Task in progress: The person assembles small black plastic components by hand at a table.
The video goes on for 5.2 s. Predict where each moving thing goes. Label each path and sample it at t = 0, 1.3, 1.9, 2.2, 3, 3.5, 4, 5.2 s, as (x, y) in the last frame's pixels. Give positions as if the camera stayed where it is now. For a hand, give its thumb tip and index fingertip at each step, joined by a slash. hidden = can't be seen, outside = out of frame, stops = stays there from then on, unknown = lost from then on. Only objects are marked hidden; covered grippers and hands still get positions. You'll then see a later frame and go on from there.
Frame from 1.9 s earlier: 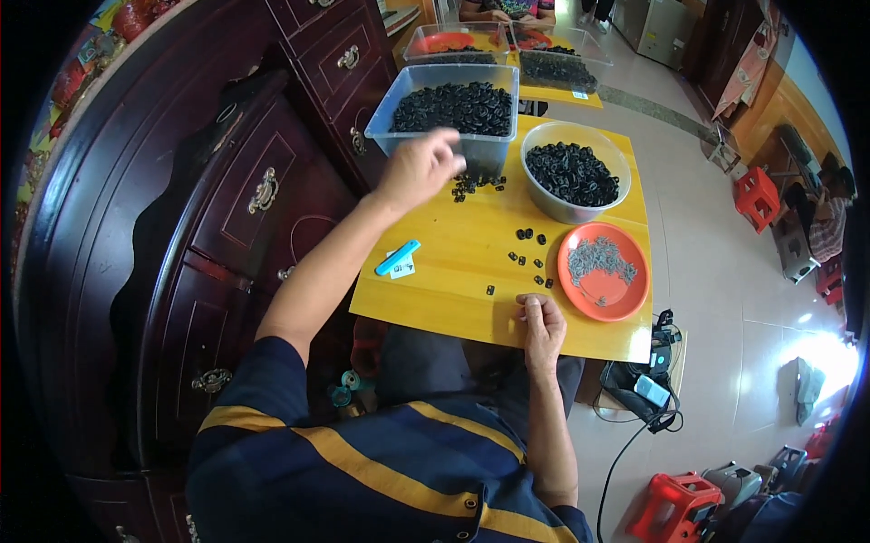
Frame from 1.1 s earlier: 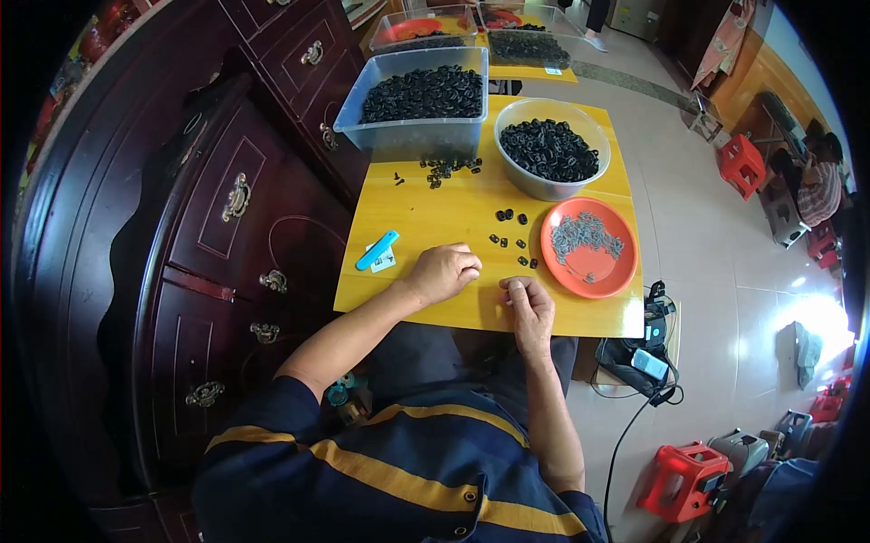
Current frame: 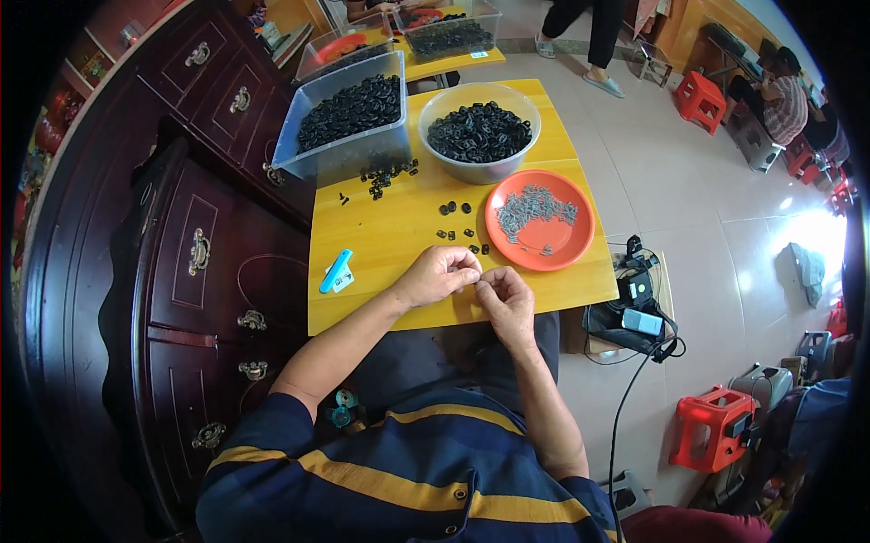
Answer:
left hand: (476, 274)/(477, 274) (508, 250)/(504, 246) (471, 294)/(475, 283) (464, 299)/(465, 285) (446, 280)/(445, 285) (443, 284)/(443, 287) (442, 284)/(442, 287) (456, 282)/(455, 284)
right hand: (479, 283)/(482, 283) (507, 277)/(502, 276) (477, 288)/(476, 297) (475, 293)/(473, 302) (505, 273)/(509, 275) (567, 226)/(571, 226) (553, 228)/(552, 221) (469, 286)/(468, 277)

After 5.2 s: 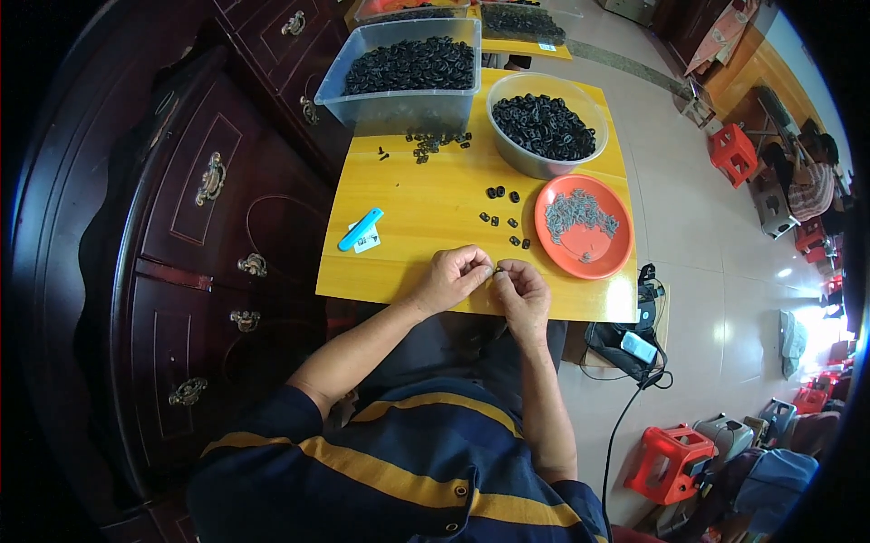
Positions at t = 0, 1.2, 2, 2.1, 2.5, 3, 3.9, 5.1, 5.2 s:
black oval plastic cap: (491, 193) hidden hidden (486, 218) (496, 253) (500, 261) (508, 265) stops
left hand: (488, 269)/(486, 271) (493, 192)/(491, 176) (469, 208)/(467, 201) (477, 225)/(479, 218) (492, 262)/(499, 248) (496, 268)/(501, 253) (508, 282)/(521, 255) (504, 277)/(510, 260) (504, 277)/(510, 260)
right hand: (499, 276)/(500, 267) (507, 273)/(507, 265) (507, 271)/(508, 265) (509, 269)/(510, 263) (511, 267)/(511, 260) (508, 268)/(508, 262) (514, 263)/(505, 263) stops

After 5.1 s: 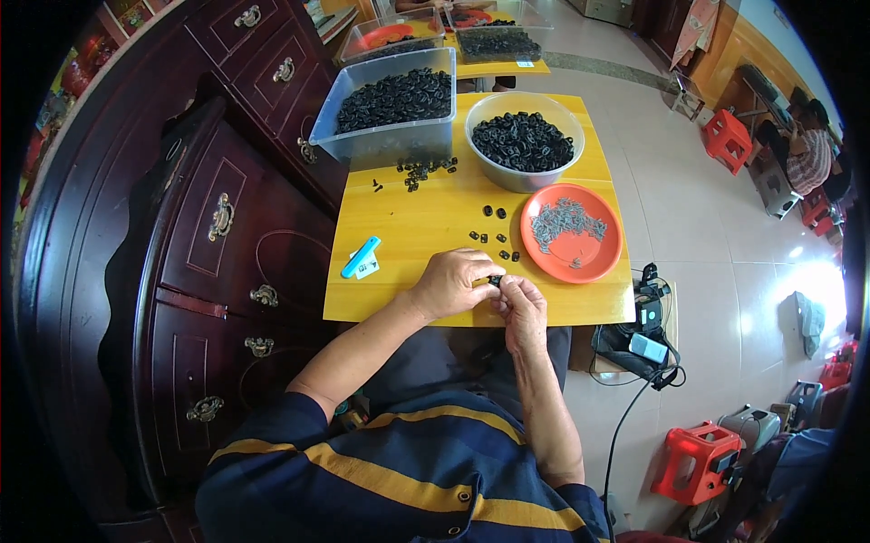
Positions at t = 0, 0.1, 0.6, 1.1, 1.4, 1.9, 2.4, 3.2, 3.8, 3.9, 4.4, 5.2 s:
left hand: (495, 290)/(499, 273) (495, 290)/(499, 273) (497, 287)/(500, 268) (495, 281)/(504, 253) (495, 282)/(504, 257) (496, 286)/(502, 259) (494, 287)/(496, 274) (486, 289)/(490, 278) (439, 235)/(444, 231) (451, 264)/(454, 258) (462, 261)/(464, 256) (580, 251)/(578, 249)
right hand: (508, 277)/(501, 280) (508, 278)/(501, 281) (509, 276)/(503, 277) (510, 274)/(503, 277) (511, 273)/(505, 278) (510, 275)/(503, 278) (505, 277)/(500, 281) (496, 283)/(491, 289) (517, 276)/(521, 274) (512, 275)/(517, 271) (498, 282)/(508, 281) (504, 289)/(505, 280)

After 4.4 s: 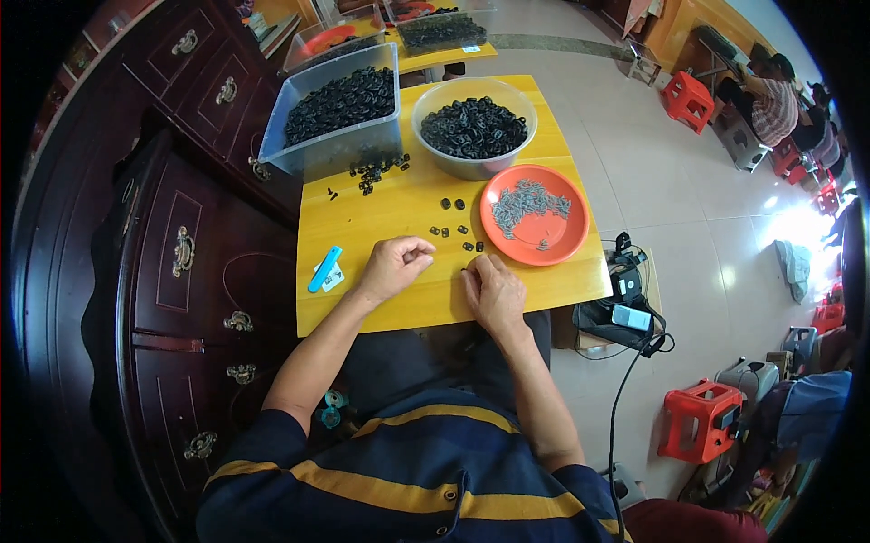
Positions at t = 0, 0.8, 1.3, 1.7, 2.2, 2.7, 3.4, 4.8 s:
small black slotted plastic piece: (464, 270) (466, 276) (476, 274) (480, 267) (479, 268) (478, 267) (478, 268) (493, 262)
left hand: (427, 259)/(429, 253) (547, 232)/(545, 229) (518, 204)/(515, 199) (454, 257)/(456, 253) (469, 265)/(472, 257) (472, 265)/(475, 256) (455, 205)/(461, 200) (486, 313)/(489, 305)
right hand: (466, 274)/(477, 272) (473, 281)/(473, 272) (477, 279)/(479, 273) (484, 270)/(484, 262) (483, 268)/(485, 262) (482, 269)/(482, 264) (482, 269)/(483, 264) (500, 263)/(501, 258)

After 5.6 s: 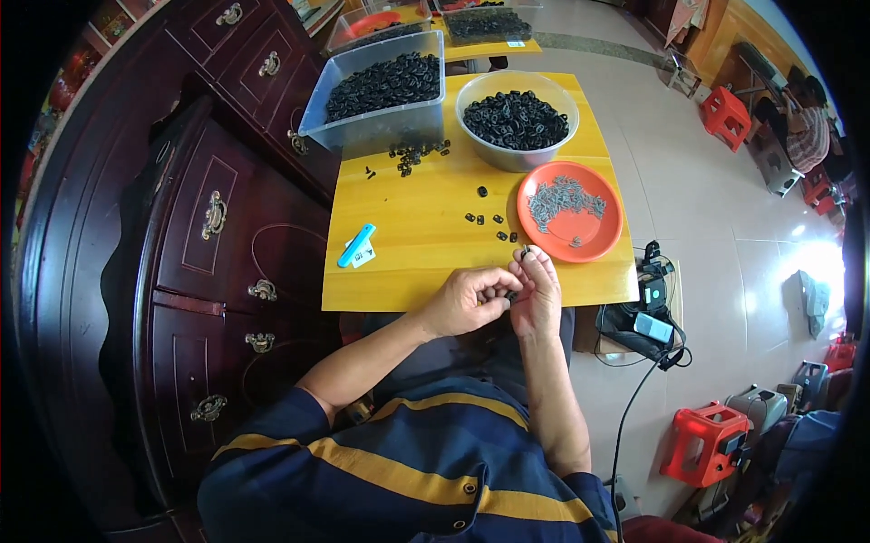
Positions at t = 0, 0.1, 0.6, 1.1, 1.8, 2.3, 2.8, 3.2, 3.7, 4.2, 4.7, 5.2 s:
black oval plastic cap: (510, 295) (501, 277) (492, 263) (488, 259) (493, 262) (495, 262) (491, 265) (491, 265) (485, 262) (478, 268) hidden hidden
small black slotted plastic piece: (525, 252) (521, 258) (500, 266) (497, 269) (495, 265) (497, 263) (494, 266) (493, 267) (488, 264) (482, 269) hidden hidden
left hand: (506, 302)/(515, 291) (496, 285)/(507, 272) (487, 270)/(496, 254) (485, 267)/(494, 253) (488, 270)/(498, 257) (498, 270)/(503, 240) (493, 273)/(497, 252) (492, 272)/(498, 256) (489, 269)/(494, 253) (479, 275)/(483, 268) (406, 159)/(407, 129) (468, 229)/(471, 222)
right hand: (531, 255)/(530, 250) (530, 258)/(529, 254) (506, 266)/(506, 263) (506, 267)/(505, 264) (504, 266)/(502, 262) (507, 260)/(499, 257) (510, 260)/(498, 260) (506, 263)/(495, 262) (503, 260)/(493, 261) (500, 265)/(497, 272) (518, 251)/(521, 238) (507, 252)/(515, 254)

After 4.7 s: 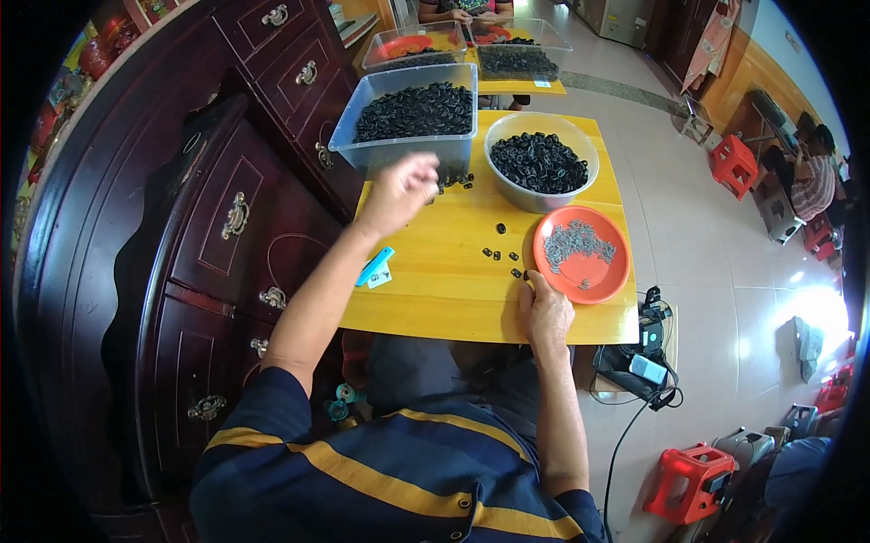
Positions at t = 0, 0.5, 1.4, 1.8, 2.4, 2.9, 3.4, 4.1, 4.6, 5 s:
left hand: (433, 188)/(437, 159) (483, 262)/(487, 255) (552, 264)/(551, 263) (562, 260)/(563, 257) (575, 259)/(581, 252) (584, 257)/(590, 252) (583, 256)/(588, 241) (585, 249)/(590, 241) (555, 263)/(562, 251) (505, 298)/(512, 284)
right hand: (528, 287)/(533, 275) (518, 287)/(525, 290) (513, 290)/(516, 287) (510, 286)/(515, 278) (569, 283)/(562, 283) (586, 267)/(575, 261) (590, 264)/(578, 254) (602, 262)/(603, 267) (566, 275)/(556, 281) (519, 294)/(513, 305)

